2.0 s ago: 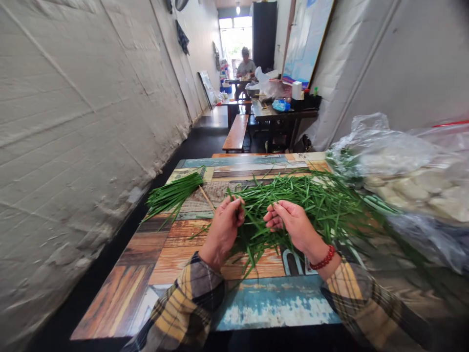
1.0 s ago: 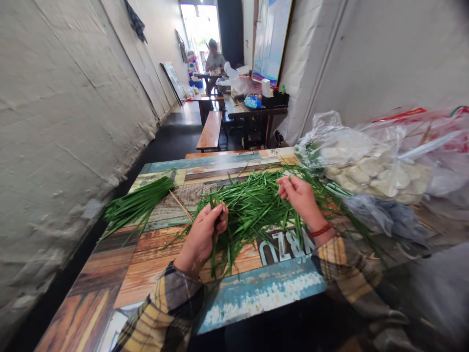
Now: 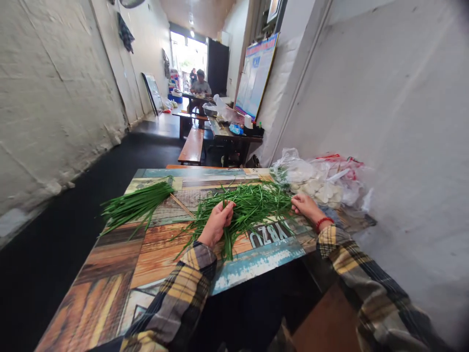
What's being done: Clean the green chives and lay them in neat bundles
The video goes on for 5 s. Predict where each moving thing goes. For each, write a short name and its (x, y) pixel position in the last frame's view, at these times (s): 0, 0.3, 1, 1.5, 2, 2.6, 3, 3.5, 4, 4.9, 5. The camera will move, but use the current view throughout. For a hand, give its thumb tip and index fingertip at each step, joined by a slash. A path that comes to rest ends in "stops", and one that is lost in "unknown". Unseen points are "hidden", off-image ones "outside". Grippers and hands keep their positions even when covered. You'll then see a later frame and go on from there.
bunch of green chives: (226, 223) (216, 245) (217, 257) (216, 257) (261, 251) (265, 252) (260, 247) (251, 227) (256, 224) (252, 217) (251, 216)
left hand: (234, 203)/(234, 207) (225, 222)/(225, 224) (222, 242)/(219, 250) (220, 241)/(218, 250) (263, 228)/(256, 234) (266, 229)/(260, 234) (263, 225)/(258, 230) (258, 211)/(249, 213) (259, 208)/(255, 204) (253, 199)/(251, 204) (253, 199)/(252, 204)
right hand: (293, 200)/(290, 203) (292, 187)/(288, 187) (278, 190)/(274, 190) (262, 209)/(259, 211) (269, 204)/(262, 204) (272, 202)/(264, 207) (272, 202)/(265, 206) (275, 197)/(270, 200) (271, 201)/(266, 206) (273, 195)/(266, 197) (271, 198)/(264, 199)

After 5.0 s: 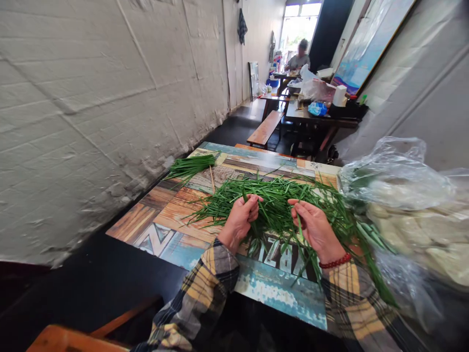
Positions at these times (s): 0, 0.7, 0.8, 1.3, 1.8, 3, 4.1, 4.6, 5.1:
bunch of green chives: (251, 216) (264, 226) (266, 226) (265, 229) (265, 226) (246, 216) (247, 218) (259, 227) (264, 232)
left hand: (261, 196)/(262, 202) (279, 217)/(275, 228) (279, 217)/(275, 229) (283, 221)/(277, 230) (275, 208)/(274, 216) (252, 194)/(252, 196) (256, 197)/(258, 198) (275, 212)/(275, 221) (282, 221)/(281, 232)
right hand: (296, 206)/(289, 203) (290, 209)/(284, 205) (286, 213)/(280, 206) (289, 212)/(287, 213) (296, 204)/(291, 204) (290, 211)/(286, 208) (297, 212)/(297, 220) (291, 209)/(285, 205) (288, 210)/(286, 213)

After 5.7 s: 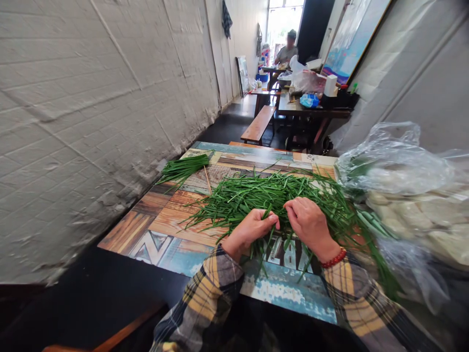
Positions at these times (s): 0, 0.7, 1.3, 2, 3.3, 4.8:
bunch of green chives: (265, 230) (261, 229) (264, 229) (272, 234) (250, 220) (268, 215)
left hand: (282, 216)/(279, 229) (280, 213)/(272, 222) (282, 214)/(280, 229) (286, 223)/(284, 238) (252, 199)/(256, 204) (276, 217)/(276, 225)
right hand: (288, 207)/(286, 211) (276, 217)/(276, 215) (285, 206)/(284, 206) (294, 202)/(289, 202) (297, 188)/(295, 185) (310, 180)/(305, 179)

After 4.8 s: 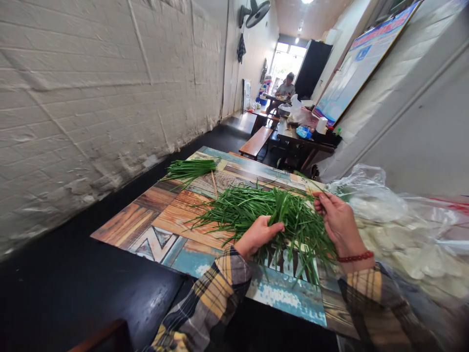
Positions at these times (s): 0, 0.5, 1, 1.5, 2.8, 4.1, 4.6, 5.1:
bunch of green chives: (277, 223) (280, 226) (267, 229) (268, 230) (267, 222) (273, 239) (271, 232) (270, 232)
left hand: (286, 224)/(282, 232) (291, 230)/(284, 235) (286, 221)/(285, 218) (274, 210)/(276, 215) (272, 208)/(274, 211) (285, 220)/(296, 231) (269, 206)/(281, 206) (271, 208)/(278, 206)
right hand: (315, 197)/(309, 196) (278, 223)/(270, 218) (321, 209)/(319, 216) (282, 227)/(278, 223) (321, 202)/(313, 204) (325, 195)/(316, 195) (289, 245)/(282, 236) (285, 242)/(279, 234)

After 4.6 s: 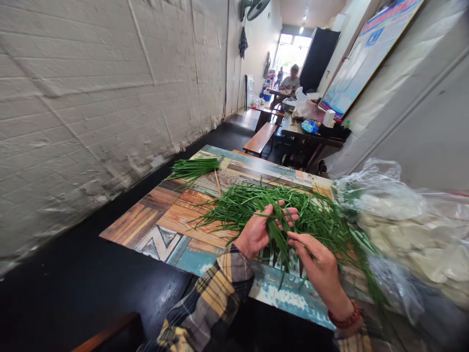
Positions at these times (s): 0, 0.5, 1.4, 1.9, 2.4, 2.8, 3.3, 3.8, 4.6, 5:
bunch of green chives: (276, 231) (275, 231) (274, 235) (274, 243) (276, 244) (272, 230) (256, 264) (251, 274) (245, 283) (243, 284)
left hand: (273, 204)/(286, 204) (275, 206)/(283, 204) (287, 217)/(290, 222) (291, 222)/(290, 231) (288, 217)/(287, 221) (275, 203)/(275, 208) (256, 227)/(257, 229) (255, 237)/(255, 238) (254, 245)/(256, 246) (252, 248)/(256, 250)
right hand: (295, 245)/(287, 235) (290, 241)/(284, 232) (290, 203)/(277, 200) (288, 212)/(273, 205) (289, 223)/(284, 219) (318, 217)/(315, 206) (291, 227)/(293, 217) (308, 218)/(310, 209) (258, 207)/(259, 204) (246, 205)/(253, 200)

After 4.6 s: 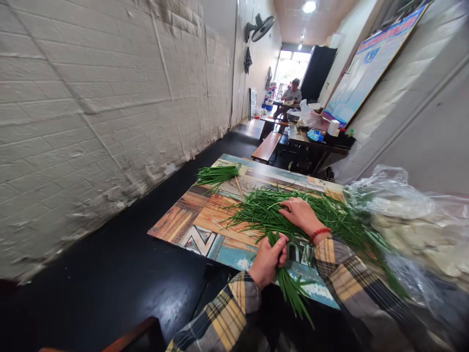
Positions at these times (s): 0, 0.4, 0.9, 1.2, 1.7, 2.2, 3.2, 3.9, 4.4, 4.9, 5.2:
bunch of green chives: (283, 271) (280, 272) (280, 274) (280, 272) (282, 272) (282, 270) (285, 273) (307, 278) (285, 249) (297, 229) (297, 216)
small bunch of green chives: hidden hidden (271, 203) (292, 195) (332, 191) (343, 200) (352, 199) (302, 220) (301, 231) (318, 222) (320, 214)
left hand: (288, 238)/(287, 240) (287, 240)/(287, 244) (287, 240)/(287, 245) (288, 240)/(288, 244) (288, 239)/(288, 241) (289, 238)/(289, 240) (296, 247)/(294, 245) (304, 241)/(307, 239) (278, 220)/(281, 214) (304, 208)/(298, 210) (303, 194)/(294, 196)
right hand: (282, 208)/(282, 205) (270, 206)/(275, 202) (269, 200)/(270, 202) (289, 183)/(290, 186) (340, 179)/(339, 171) (356, 181)/(355, 182) (362, 185)/(360, 185) (316, 212)/(317, 210) (320, 232)/(321, 229) (342, 221)/(341, 218) (344, 213)/(341, 206)

